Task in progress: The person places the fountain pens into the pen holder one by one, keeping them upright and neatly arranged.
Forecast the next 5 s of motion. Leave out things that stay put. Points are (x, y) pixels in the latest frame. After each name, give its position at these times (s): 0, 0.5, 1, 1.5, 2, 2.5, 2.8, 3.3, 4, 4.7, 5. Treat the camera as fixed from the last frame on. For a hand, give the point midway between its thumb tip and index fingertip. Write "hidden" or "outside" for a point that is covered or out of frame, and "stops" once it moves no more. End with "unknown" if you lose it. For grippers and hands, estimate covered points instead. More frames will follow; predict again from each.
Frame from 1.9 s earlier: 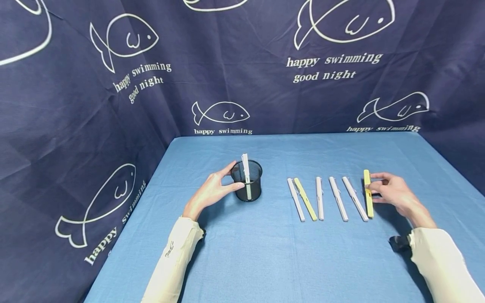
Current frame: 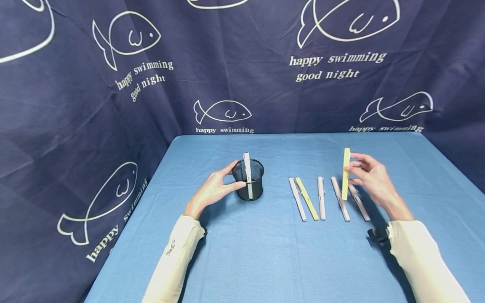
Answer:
yellow fountain pen: (346, 174) (339, 171) (333, 170) (325, 167) (318, 167) (312, 166) (309, 165) (303, 164) (294, 162) (284, 161) (281, 160)
right hand: (353, 162) (346, 159) (339, 157) (331, 155) (322, 154) (316, 154) (313, 152) (307, 151) (298, 150) (289, 148) (286, 147)

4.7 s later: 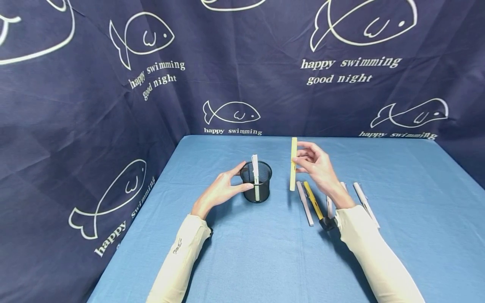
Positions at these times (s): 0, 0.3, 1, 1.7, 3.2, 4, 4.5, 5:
yellow fountain pen: (293, 164) (290, 163) (282, 160) (276, 156) (271, 155) (270, 158) (265, 167) (257, 178)
right hand: (299, 151) (295, 150) (288, 147) (283, 144) (278, 144) (277, 148) (276, 148) (281, 149)

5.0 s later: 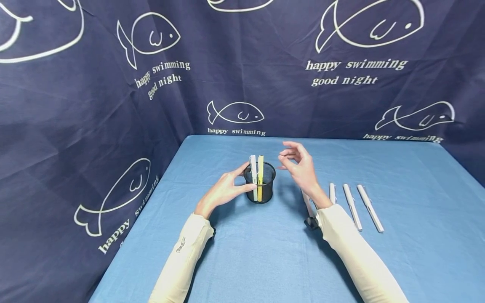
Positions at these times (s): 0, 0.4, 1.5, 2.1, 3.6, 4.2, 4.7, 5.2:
right hand: (285, 150) (290, 150) (307, 153) (317, 155) (348, 164) (360, 167) (369, 170) (373, 173)

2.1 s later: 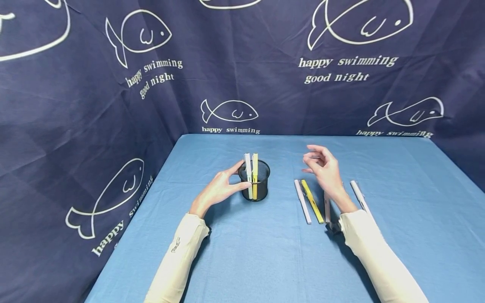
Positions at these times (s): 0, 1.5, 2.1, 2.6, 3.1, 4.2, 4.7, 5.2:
right hand: (310, 152) (341, 160) (352, 163) (362, 167) (365, 169) (373, 177) (370, 180) (370, 183)

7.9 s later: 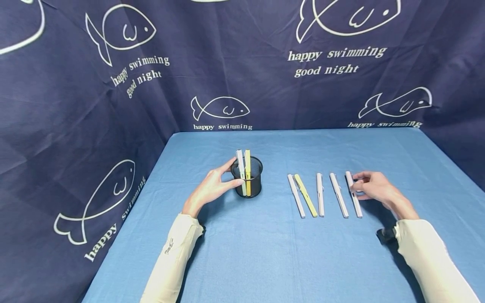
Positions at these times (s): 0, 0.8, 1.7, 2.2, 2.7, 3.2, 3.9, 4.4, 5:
pale pink fountain pen: (354, 194) (352, 184) (345, 175) (338, 171) (330, 168) (317, 164) (303, 161) (293, 159) (283, 159)
right hand: (358, 184) (357, 173) (351, 164) (344, 160) (336, 157) (323, 152) (309, 149) (299, 147) (289, 146)

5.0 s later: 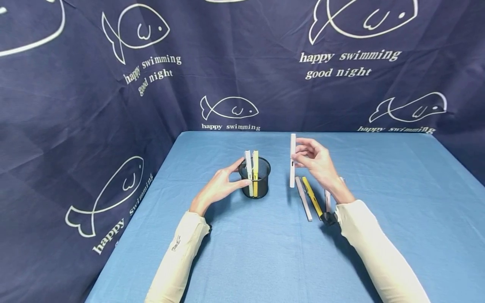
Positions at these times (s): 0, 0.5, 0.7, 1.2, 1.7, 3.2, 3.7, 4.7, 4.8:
pale pink fountain pen: (293, 161) (284, 160) (281, 159) (275, 154) (272, 151) (268, 151) (268, 153) (261, 175) (261, 175)
right hand: (299, 148) (289, 147) (286, 146) (282, 141) (280, 139) (276, 141) (275, 141) (281, 145) (283, 145)

